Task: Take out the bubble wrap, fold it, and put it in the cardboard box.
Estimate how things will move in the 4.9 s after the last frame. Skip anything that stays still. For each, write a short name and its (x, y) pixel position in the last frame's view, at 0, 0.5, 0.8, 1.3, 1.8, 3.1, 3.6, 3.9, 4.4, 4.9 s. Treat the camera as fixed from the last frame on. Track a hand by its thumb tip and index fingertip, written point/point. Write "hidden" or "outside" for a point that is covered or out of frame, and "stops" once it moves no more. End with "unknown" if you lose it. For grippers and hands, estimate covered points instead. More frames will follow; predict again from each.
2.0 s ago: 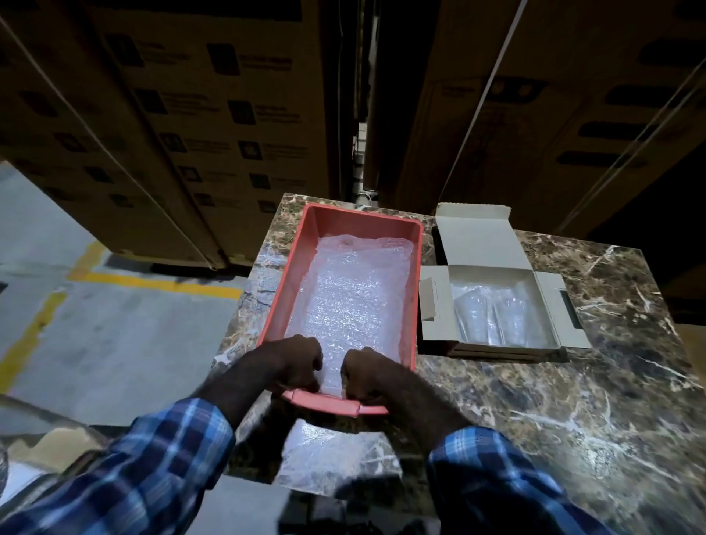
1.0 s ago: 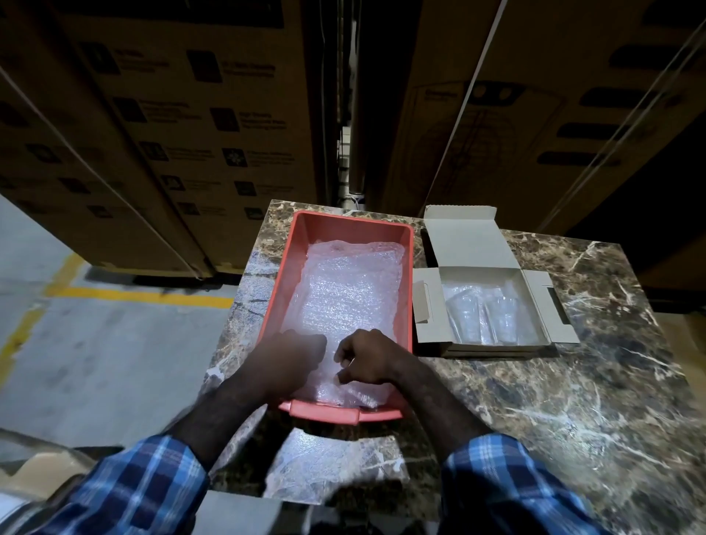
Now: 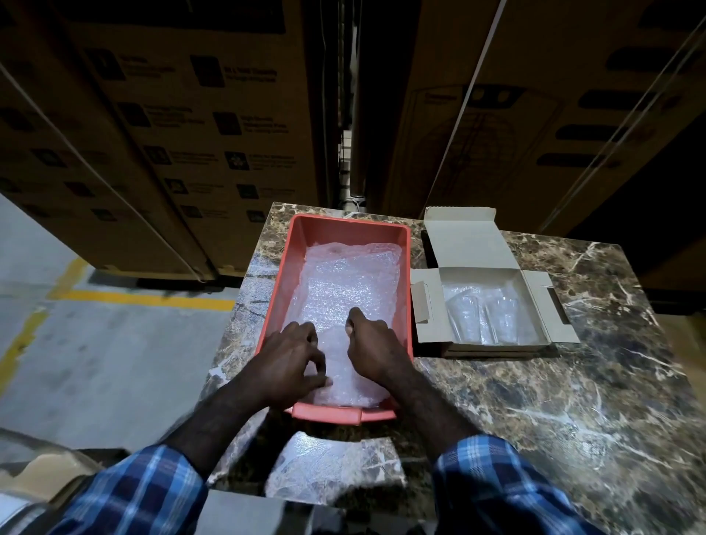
clear bubble wrap sheet: (345, 314) (341, 319) (341, 306) (400, 220) (635, 279) (590, 447) (565, 451) (540, 444) (538, 435) (512, 428)
left hand: (332, 378)/(325, 369) (314, 295)/(314, 294) (311, 265)/(314, 255) (386, 179)/(381, 167) (687, 215)/(687, 204) (503, 478)/(517, 480) (477, 464)/(494, 464) (473, 451)/(465, 444) (482, 419)/(474, 405) (482, 455)/(460, 412)
right hand: (355, 333)/(352, 329) (358, 319)/(361, 310) (388, 272)/(374, 263) (493, 203)/(466, 176) outside (596, 524)/(598, 531) (583, 462)/(569, 451) (609, 442)/(615, 410) (559, 439)/(551, 410) (579, 429)/(584, 394)

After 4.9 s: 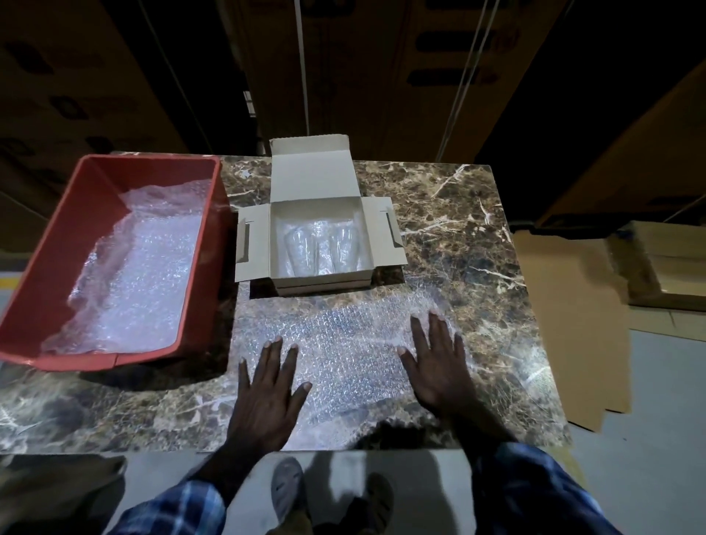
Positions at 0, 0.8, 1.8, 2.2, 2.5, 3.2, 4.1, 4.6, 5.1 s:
clear bubble wrap sheet: (344, 355) (343, 366) (385, 355) (385, 360) (384, 358) (386, 356) (360, 374) (354, 369) (358, 364)
left hand: (305, 384)/(293, 347) (254, 363)/(250, 360) (381, 376)/(371, 337) (377, 386)/(365, 348) (368, 366)/(361, 332) (336, 360)/(357, 330) (320, 418)/(323, 409) (315, 351)/(303, 368) (324, 337)/(310, 340)
right hand: (404, 347)/(418, 314) (369, 381)/(378, 346) (420, 344)/(413, 341) (429, 345)/(438, 316) (384, 356)/(388, 326) (368, 382)/(377, 352) (394, 417)/(381, 399) (395, 362)/(411, 381) (403, 359)/(411, 368)

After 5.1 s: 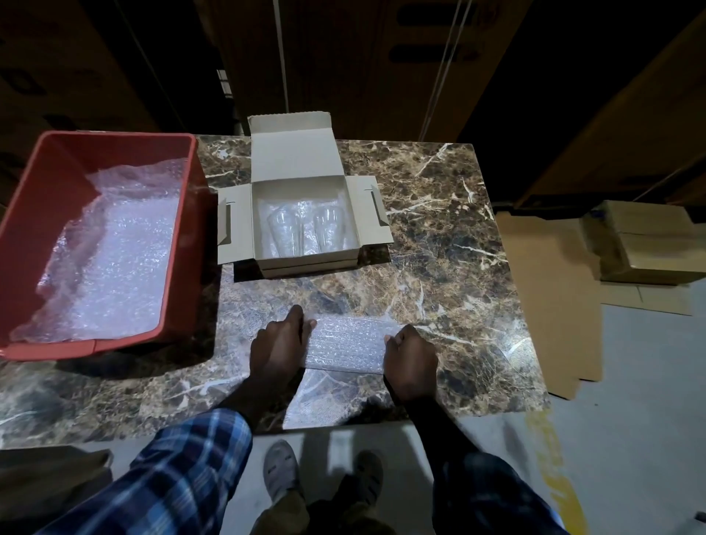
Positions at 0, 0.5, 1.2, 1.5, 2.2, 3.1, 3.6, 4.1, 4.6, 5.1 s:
clear bubble wrap sheet: (347, 343) (347, 343) (345, 333) (348, 326) (350, 327) (349, 320) (347, 319) (349, 326) (347, 330) (330, 229)
left hand: (312, 318)/(298, 321) (334, 369)/(328, 353) (311, 360)/(317, 339) (315, 319)/(312, 330) (334, 337)/(334, 325) (320, 309)/(321, 319) (314, 309)/(312, 312) (312, 323)/(312, 323) (298, 341)/(312, 318) (290, 196)/(310, 191)
right hand: (391, 336)/(399, 345) (361, 378)/(371, 348) (392, 350)/(382, 339) (388, 323)/(386, 324) (374, 332)/(368, 328) (378, 315)/(379, 322) (383, 316)/(386, 317) (387, 329)/(390, 332) (383, 333)/(377, 329) (353, 257)/(357, 255)

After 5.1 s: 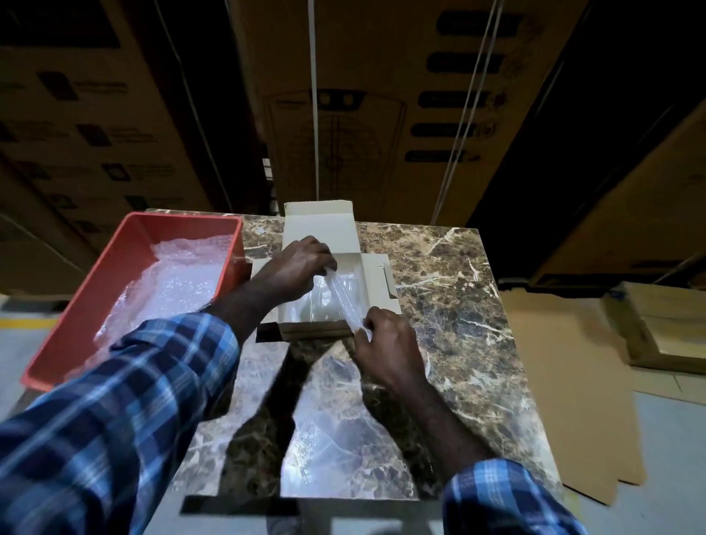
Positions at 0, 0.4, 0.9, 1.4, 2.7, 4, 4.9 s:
clear bubble wrap sheet: (344, 300) (361, 290) (356, 283) (353, 276) (358, 284) stops
left hand: (313, 270)/(330, 267) (347, 268)/(355, 264) (348, 287)/(344, 264) (343, 285)/(344, 281) (351, 281)/(354, 272) (350, 287)/(355, 272) (321, 316)/(334, 302)
right hand: (363, 326)/(367, 324) (367, 316)/(374, 318) (368, 308)/(369, 308) (355, 310)/(356, 304) (357, 291)/(361, 298) (361, 302)/(361, 298) (353, 329)/(348, 318)

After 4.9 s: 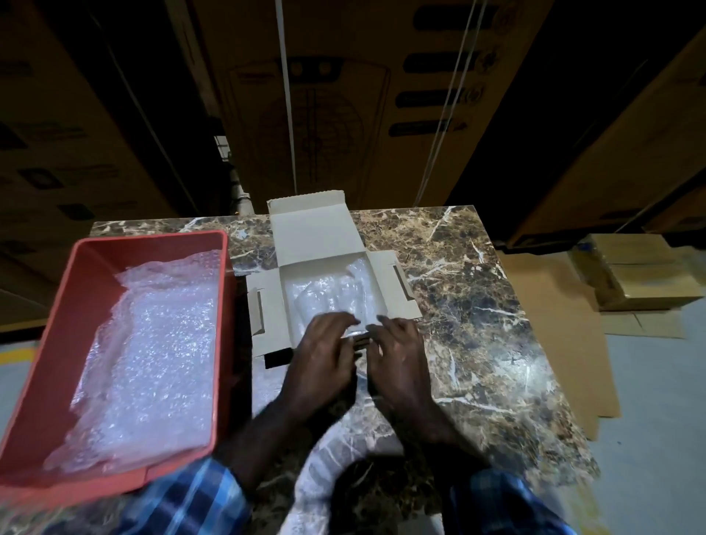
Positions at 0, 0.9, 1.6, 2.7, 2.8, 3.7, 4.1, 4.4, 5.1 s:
clear bubble wrap sheet: (158, 364) (158, 364) (158, 364) (144, 355) (141, 357) (148, 353) (151, 352) (130, 366) (116, 369)
left hand: (346, 339)/(358, 321) (304, 484)/(288, 443) (71, 429)/(85, 399) (81, 408)/(89, 415) (76, 403)/(86, 408) (68, 440)/(104, 427) (47, 426)/(76, 419) (51, 380)/(72, 377) outside/(3, 358)
right hand: (377, 344)/(370, 331) (353, 456)/(351, 414) (124, 435)/(129, 413) (153, 390)/(135, 404) (137, 388)/(130, 398) (126, 419)/(153, 430) (158, 413)/(159, 408) (81, 397)/(101, 401) (133, 391)/(134, 383)

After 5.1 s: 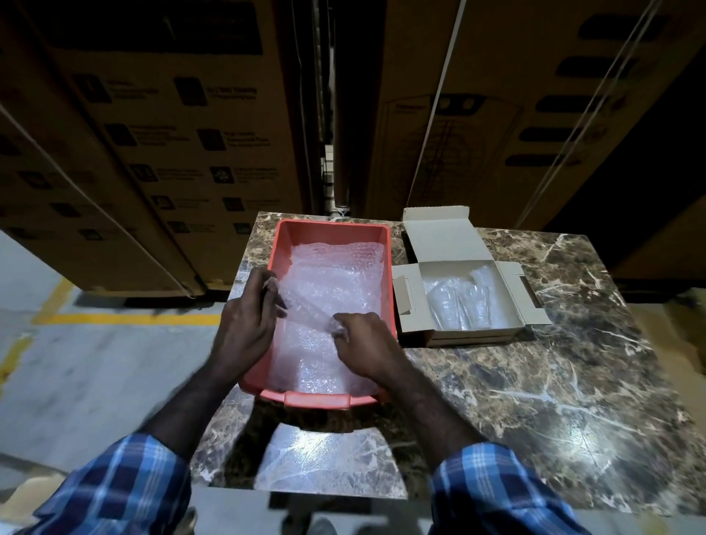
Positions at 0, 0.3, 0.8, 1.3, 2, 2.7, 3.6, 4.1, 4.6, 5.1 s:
clear bubble wrap sheet: (325, 314) (331, 296) (394, 215) (618, 200) outside (609, 442) (591, 430) (562, 409) (560, 404) (556, 400)
left hand: (275, 282)/(278, 286) (268, 228)/(270, 235) (355, 113)/(364, 132) (659, 76)/(674, 102) (685, 401)/outside (550, 459)/(542, 471) (548, 377)/(541, 387) (526, 357)/(527, 371) (527, 360)/(517, 340) (545, 389)/(543, 364)
right hand: (336, 333)/(331, 329) (366, 273)/(366, 244) (470, 227)/(478, 170) outside outside (643, 516)/(636, 509) (633, 434)/(623, 435) (619, 391)/(609, 393) (615, 395)/(618, 387) (558, 398)/(567, 377)

